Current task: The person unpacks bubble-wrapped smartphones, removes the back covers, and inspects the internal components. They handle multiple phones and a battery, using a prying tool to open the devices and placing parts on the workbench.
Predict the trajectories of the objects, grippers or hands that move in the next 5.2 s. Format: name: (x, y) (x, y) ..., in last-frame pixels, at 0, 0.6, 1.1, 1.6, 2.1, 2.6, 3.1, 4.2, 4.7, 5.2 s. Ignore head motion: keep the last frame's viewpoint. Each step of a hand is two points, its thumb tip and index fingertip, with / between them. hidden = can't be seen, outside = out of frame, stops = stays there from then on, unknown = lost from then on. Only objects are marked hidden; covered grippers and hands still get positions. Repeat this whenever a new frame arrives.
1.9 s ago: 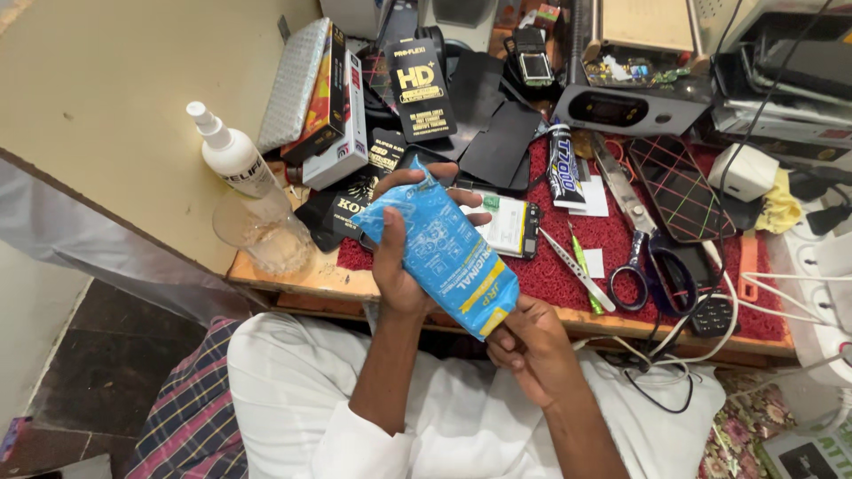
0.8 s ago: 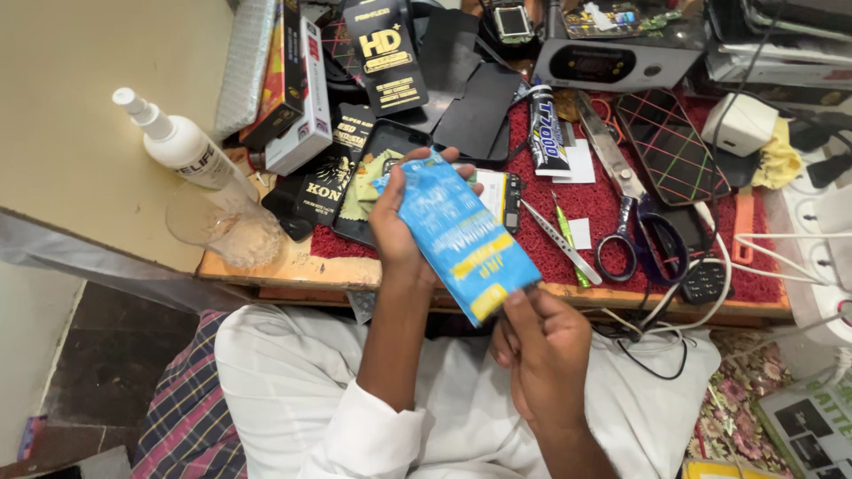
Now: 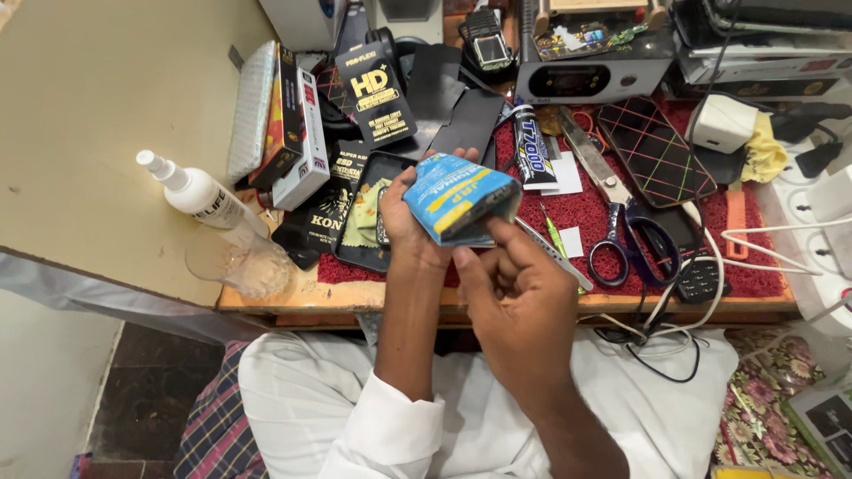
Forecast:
blue JBP pouch with phone part: (459, 197) (475, 159) (468, 165) (469, 187) (475, 169) (478, 189) (435, 64) (433, 110) stops
bubble wrap sleeve: (253, 112) (253, 112) (253, 112) (253, 112) (253, 112) (253, 112) (253, 112) (335, 130) (454, 309) (465, 335)
teal phone back housing: hidden hidden hidden hidden hidden hidden hidden hidden (508, 296) (519, 336)
left hand: (411, 167)/(437, 153) (409, 168)/(470, 164) (390, 169)/(459, 159) (399, 174)/(456, 165) (411, 175)/(471, 167) (411, 175)/(472, 168) (407, 153)/(395, 145) (329, 188)/(397, 154) (489, 382)/(489, 274) (491, 405)/(499, 274)
right hand: (460, 257)/(472, 219) (458, 201)/(476, 180) (450, 211)/(485, 167) (449, 219)/(497, 184) (452, 220)/(484, 162) (466, 224)/(489, 194) (472, 92)/(463, 67) (427, 157)/(422, 137) (537, 326)/(552, 295) (543, 338)/(550, 321)

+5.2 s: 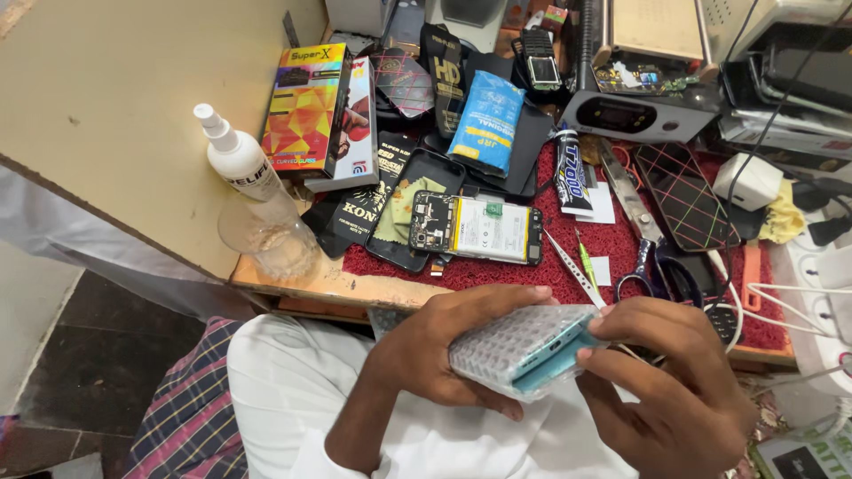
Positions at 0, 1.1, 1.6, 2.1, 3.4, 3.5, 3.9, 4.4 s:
bubble wrap sleeve: (522, 350) (542, 348) (548, 353) (539, 384) (454, 366) (451, 362) (435, 360) (419, 383)
teal phone back housing: (549, 357) (537, 355) (560, 378) (533, 387) (452, 368) (450, 364) (435, 363) (421, 388)
left hand: (506, 420)/(536, 292) (497, 376)/(551, 281) (513, 390)/(547, 268) (492, 417)/(530, 315) (396, 344)/(391, 351) (390, 338)/(386, 346) (368, 331)/(365, 334) (359, 336)/(366, 340)
right hand: (570, 361)/(590, 346) (571, 375)/(586, 366) (554, 376)/(579, 391) (579, 406)/(587, 395) (510, 390)/(501, 378) (508, 381)/(503, 372) (495, 377)/(489, 364) (473, 397)/(467, 376)

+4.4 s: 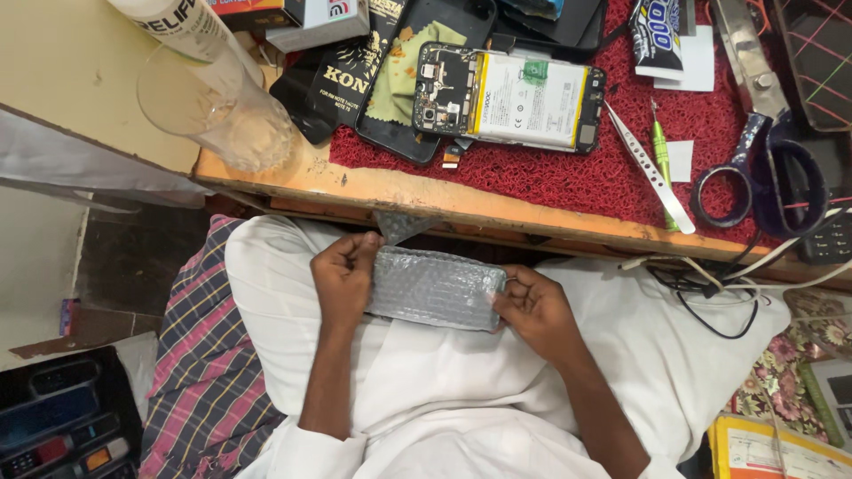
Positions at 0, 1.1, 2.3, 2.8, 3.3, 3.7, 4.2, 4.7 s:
bubble wrap sleeve: (435, 289) (389, 265) (328, 217) hidden hidden hidden hidden hidden
teal phone back housing: (439, 290) (477, 290) (495, 262) hidden hidden hidden hidden hidden
opened phone with exposed battery: (509, 98) (509, 98) (509, 98) (509, 98) (509, 98) (509, 98) (492, 96) (454, 166)
left hand: (372, 236)/(380, 240) (343, 244)/(338, 224) (355, 218)/(274, 198) (359, 164)/(340, 148) (365, 204)/(348, 180) (381, 213)/(341, 196) (427, 243)/(414, 220) (446, 226)/(468, 206)
right hand: (494, 301)/(489, 279) (521, 317)/(525, 294) (543, 281)/(547, 265) (515, 219)/(527, 194) (510, 222)/(521, 206) (552, 173)/(555, 167) (514, 143)/(519, 28) (466, 211)/(498, 107)

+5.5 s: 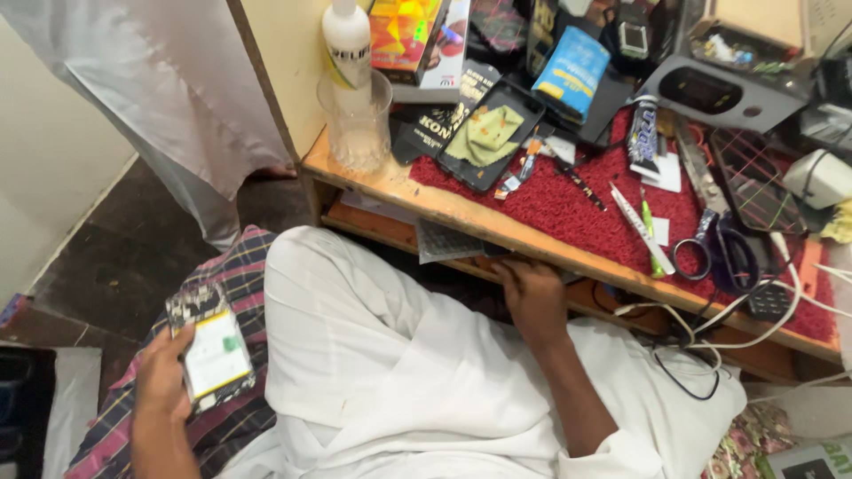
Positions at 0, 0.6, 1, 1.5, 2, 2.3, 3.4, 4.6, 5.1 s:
teal phone back housing: hidden (488, 266) (465, 304) (461, 304) (479, 291) (477, 291) (475, 302) (474, 285) (450, 306)
black phone display panel: hidden hidden hidden (449, 298) (462, 291) (460, 288) (472, 304) (479, 285) (505, 302)
opened phone with exposed battery: (210, 346) (254, 340) (257, 355) stops
left hand: (198, 317)/(208, 308) (266, 311)/(252, 308) (417, 286)/(454, 272) (480, 328)/(426, 273) (481, 324)/(442, 268) (477, 315)/(437, 262) (449, 284)/(433, 271) (473, 287)/(457, 250) (423, 281)/(411, 256)
right hand: (496, 269)/(502, 255) (508, 298)/(499, 276) (498, 361)/(492, 337) (483, 354)/(471, 326) (492, 339)/(472, 324) (489, 335)/(474, 318) (509, 320)/(491, 316) (497, 316)/(492, 286) (521, 301)/(504, 305)

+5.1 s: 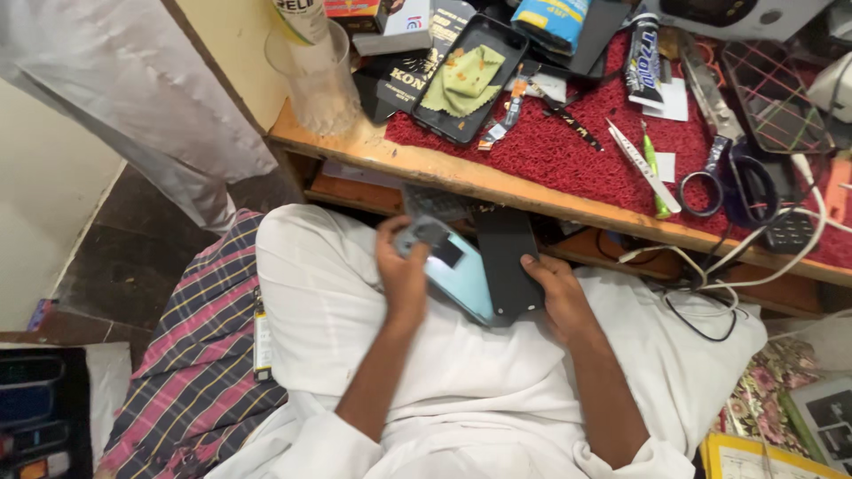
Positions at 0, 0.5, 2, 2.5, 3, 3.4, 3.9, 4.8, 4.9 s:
teal phone back housing: (453, 270) (401, 187) (379, 188) stops
black phone display panel: (511, 261) (520, 253) (510, 257) (516, 240) (450, 250) (463, 261) (510, 187) (538, 190) (542, 190)
silver tweezers: (644, 166) (644, 166) (644, 166) (652, 164) (557, 324) (566, 319) (667, 121) outside outside
green precision screwdriver: (652, 165) (652, 165) (652, 165) (612, 240) (542, 305) (541, 311) (625, 141) (612, 79) (612, 79)
left hand: (424, 248)/(410, 224) (351, 169)/(311, 156) (509, 256)/(520, 229) (514, 231)/(531, 185) (437, 237)/(478, 207) (408, 226)/(485, 204) (448, 151)/(533, 131) (481, 179)/(571, 170) (482, 179)/(576, 170)
right hand: (527, 258)/(510, 264) (527, 267)/(517, 246) (626, 159)/(647, 136) (646, 180)/(653, 164) (563, 318)/(558, 296) (565, 323)/(566, 310) (638, 154)/(654, 144) (596, 133)/(598, 101) (602, 135)/(602, 103)

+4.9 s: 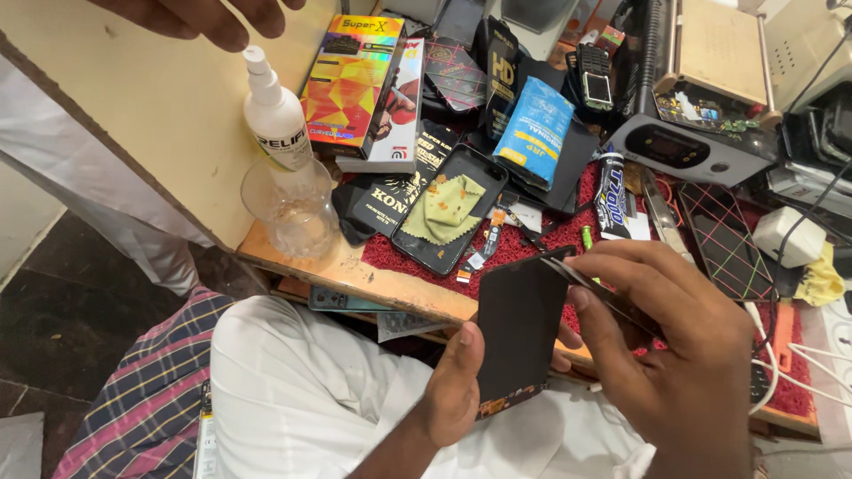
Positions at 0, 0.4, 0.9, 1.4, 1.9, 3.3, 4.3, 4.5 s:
black phone display panel: (518, 331) (518, 336) (519, 350) (519, 358) (521, 355) (524, 348) (508, 229) (504, 229)
silver tweezers: (595, 291) (586, 295) (578, 296) (569, 298) (625, 300) (595, 300) (540, 312) (524, 314)
left hand: (459, 323)/(550, 306) (469, 333)/(547, 307) (466, 339)/(549, 307) (470, 332)/(554, 322) (472, 324)/(560, 331) (500, 330)/(550, 301) (463, 195)/(524, 173) (459, 202)/(518, 174)
right hand: (578, 292)/(579, 263) (584, 307)/(576, 272) (596, 313)/(576, 272) (600, 316)/(573, 274) (598, 305)/(600, 268) (575, 299)/(569, 273) (540, 337)/(539, 316) (529, 343)/(530, 324)

